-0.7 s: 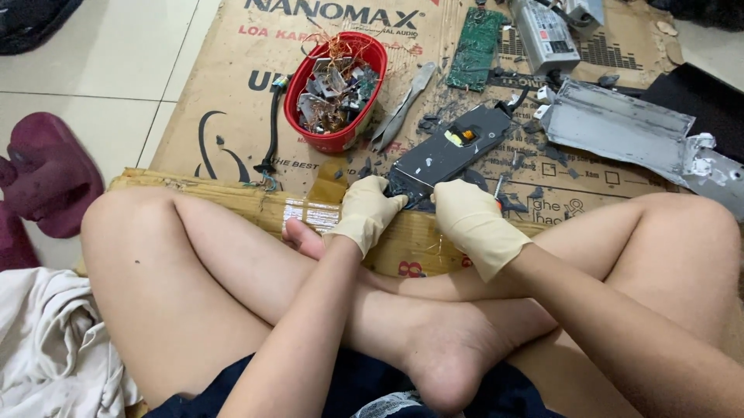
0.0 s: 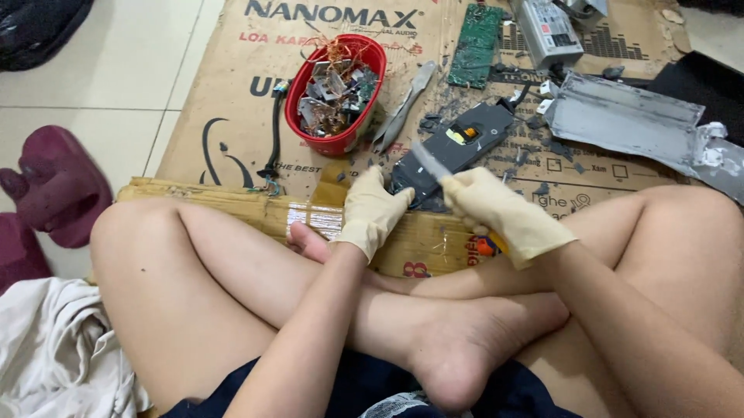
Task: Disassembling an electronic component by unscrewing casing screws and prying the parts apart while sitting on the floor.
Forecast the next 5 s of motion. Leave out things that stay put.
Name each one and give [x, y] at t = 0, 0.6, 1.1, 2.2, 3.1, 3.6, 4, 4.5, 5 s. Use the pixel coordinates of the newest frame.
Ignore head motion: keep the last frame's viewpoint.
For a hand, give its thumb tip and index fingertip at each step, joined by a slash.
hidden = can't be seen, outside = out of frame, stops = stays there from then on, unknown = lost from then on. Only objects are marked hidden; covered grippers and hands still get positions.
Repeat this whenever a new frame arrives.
knife with yellow handle: [460, 195] [490, 214] [501, 209] [464, 193] [440, 200] [463, 191] [474, 187] [470, 167] [448, 200]
left hand: [410, 188]/[390, 186] [408, 192]/[398, 190] [363, 184]/[349, 158] [398, 196]/[387, 191] [395, 187]/[386, 183] [404, 203]/[387, 185] [405, 205]/[390, 197] stops
right hand: [447, 177]/[445, 205] [478, 181]/[474, 199] [490, 175]/[488, 193] [434, 189]/[440, 198] [425, 184]/[434, 215] [451, 178]/[454, 210] [444, 185]/[454, 193] [434, 174]/[446, 181] [431, 197]/[444, 221]

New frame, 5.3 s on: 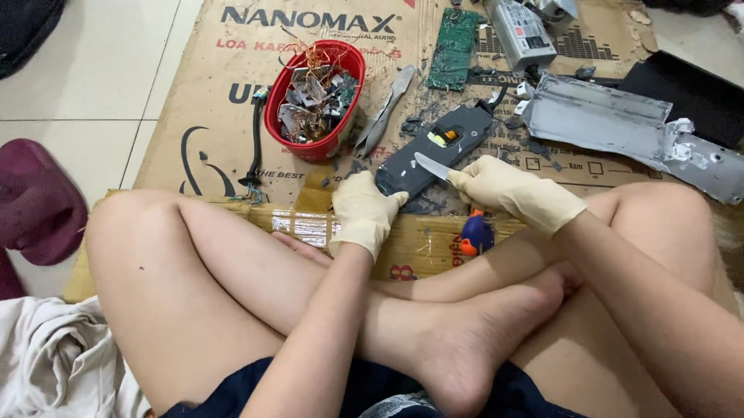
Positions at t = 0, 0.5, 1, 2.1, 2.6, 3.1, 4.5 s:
knife with yellow handle: [474, 186] [478, 188] [471, 184] [462, 185] [466, 185] [459, 181] [523, 196]
right hand: [456, 174]/[470, 203] [443, 184]/[453, 196] [449, 198]/[452, 184] [432, 202]/[446, 206] [440, 191]/[458, 197] [441, 188]/[464, 202] [515, 158]/[504, 169]

